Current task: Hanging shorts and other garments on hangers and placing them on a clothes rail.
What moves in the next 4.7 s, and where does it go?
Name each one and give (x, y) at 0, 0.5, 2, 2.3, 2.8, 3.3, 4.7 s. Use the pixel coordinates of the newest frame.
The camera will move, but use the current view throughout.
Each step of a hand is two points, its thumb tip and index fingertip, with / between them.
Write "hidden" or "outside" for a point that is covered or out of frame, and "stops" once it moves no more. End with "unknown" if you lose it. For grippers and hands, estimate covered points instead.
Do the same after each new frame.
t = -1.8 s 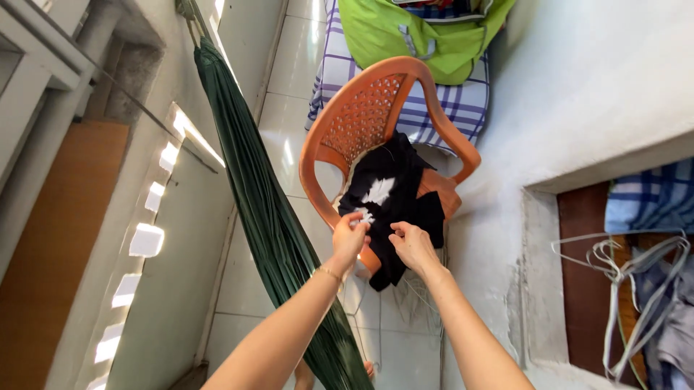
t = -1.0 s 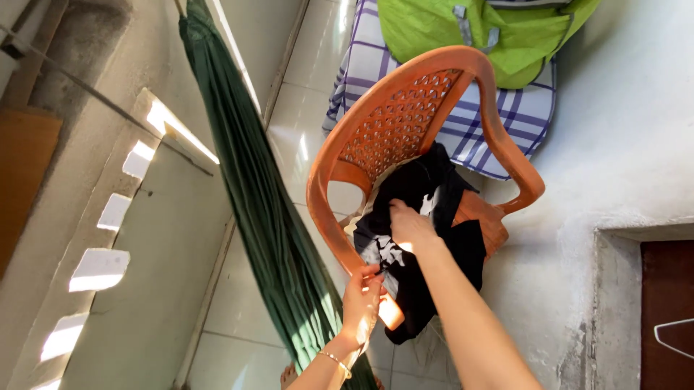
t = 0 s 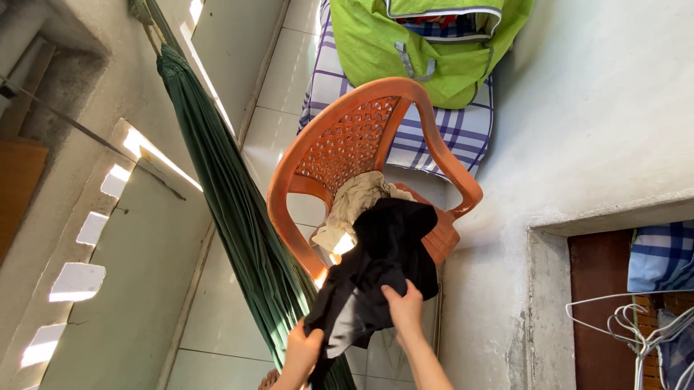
black shorts: (374, 271) (366, 282) (337, 264) (323, 268) (353, 275) (334, 264) (375, 364)
left hand: (319, 330)/(323, 318) (330, 340)/(342, 322) (360, 270)/(350, 273) (356, 284)/(350, 266) (363, 284)/(362, 275) (361, 284)/(356, 266) outside/(339, 364)
right hand: (383, 285)/(387, 278) (400, 279)/(393, 276) (416, 378)/(413, 383) outside (342, 360)/(343, 351) (347, 359)/(348, 348) (451, 345)/(452, 348)

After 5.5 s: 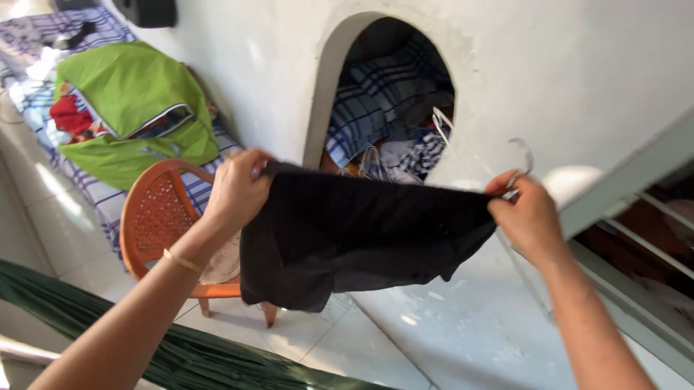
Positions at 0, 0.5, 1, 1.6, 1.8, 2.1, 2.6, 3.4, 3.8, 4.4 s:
black shorts: (352, 233) (529, 212) (579, 306) outside outside outside outside outside outside outside
silver wire hanger: (520, 244) outside outside outside hidden hidden hidden outside outside outside
left hand: (267, 171)/(270, 160) outside (570, 70)/(565, 92) outside outside outside outside outside outside outside
right hand: (494, 204)/(490, 193) outside outside outside unknown

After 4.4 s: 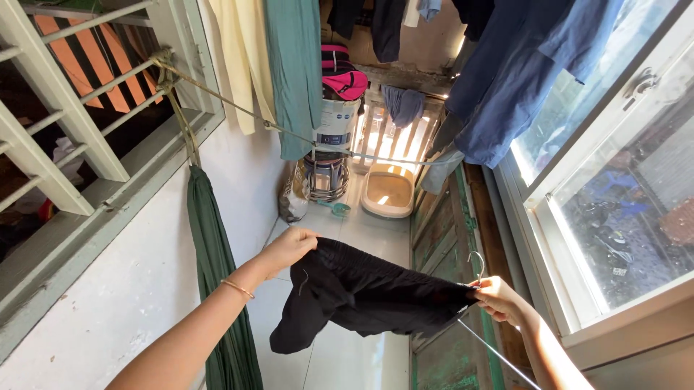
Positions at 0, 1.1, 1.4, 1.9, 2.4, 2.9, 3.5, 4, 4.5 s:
black shorts: (363, 295) (353, 322) (356, 313) (381, 319) (391, 315) (353, 326) (346, 323) (363, 302) (379, 246)
silver wire hanger: (477, 320) (433, 323) (415, 270) (419, 263) (440, 272) (464, 296) (446, 345) (443, 312) (441, 249)
left hand: (315, 241)/(318, 246) (391, 257)/(404, 259) (350, 272)/(365, 269) (356, 296)/(379, 286) (352, 265)/(356, 261) (366, 252)/(366, 259) (360, 250)/(359, 258) (333, 239)/(335, 232) (373, 320)/(372, 323)
right hand: (471, 294)/(465, 294) (390, 284)/(389, 264) (407, 255)/(409, 269) (421, 251)/(419, 262) (448, 256)/(447, 266) (495, 300)/(470, 286) (489, 354)/(466, 352) (479, 314)/(452, 301) (480, 257)/(458, 237)

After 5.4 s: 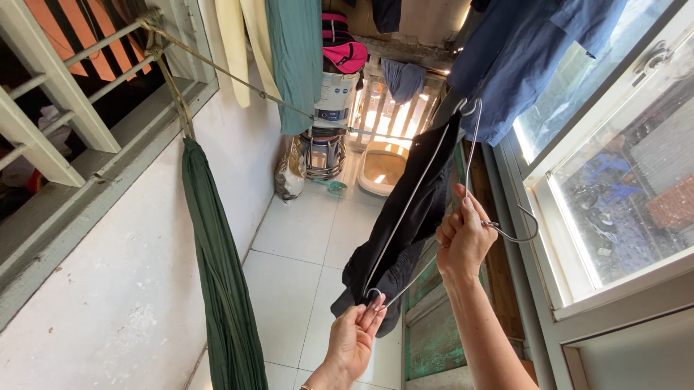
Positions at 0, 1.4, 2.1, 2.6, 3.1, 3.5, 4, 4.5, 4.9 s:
black shorts: (403, 222) (335, 244) (321, 219) (324, 237) (341, 252) (359, 257) (385, 278) (378, 287) (360, 279)
silver wire hanger: (439, 211) (390, 142) (369, 106) (356, 108) (399, 163) (399, 186) (431, 189) (438, 213) (442, 210)
left hand: (361, 306)/(369, 305) (332, 136)/(336, 143) (315, 88)/(316, 96) (302, 113)/(308, 116) (345, 191)/(351, 187) (333, 252)/(328, 250) (336, 226)/(324, 230) (296, 229)/(308, 242) (300, 237)/(309, 246)
right hand: (466, 200)/(455, 188) (410, 226)/(401, 201) (379, 214)/(387, 211) (395, 193)/(405, 184) (364, 177)/(359, 169) (365, 176)/(359, 176) (379, 164)/(373, 162) (403, 186)/(397, 185) (408, 186)/(401, 185)

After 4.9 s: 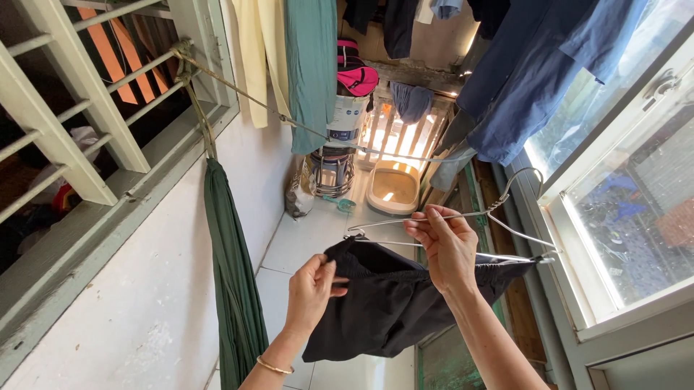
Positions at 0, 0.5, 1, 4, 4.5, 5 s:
black shorts: (390, 301) (398, 290) (423, 270) outside outside outside
silver wire hanger: (472, 233) (421, 215) (470, 163) outside outside outside
left hand: (330, 259)/(337, 267) (356, 251)/(365, 252) (342, 224)/(346, 216) unknown
right hand: (437, 209)/(429, 208) (423, 203)/(409, 204) (499, 161)/(492, 156) outside outside outside

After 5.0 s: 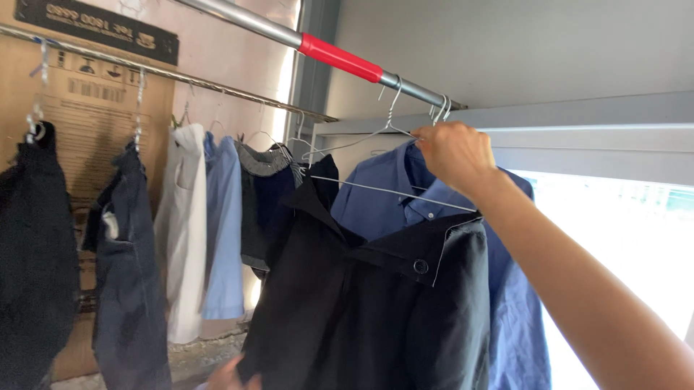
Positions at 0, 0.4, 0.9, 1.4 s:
black shorts: (374, 298) (392, 307) (392, 303) (371, 296)
right hand: (421, 139)/(416, 134) (454, 182)/(457, 169) (488, 203)/(484, 167) (417, 204)/(424, 193)

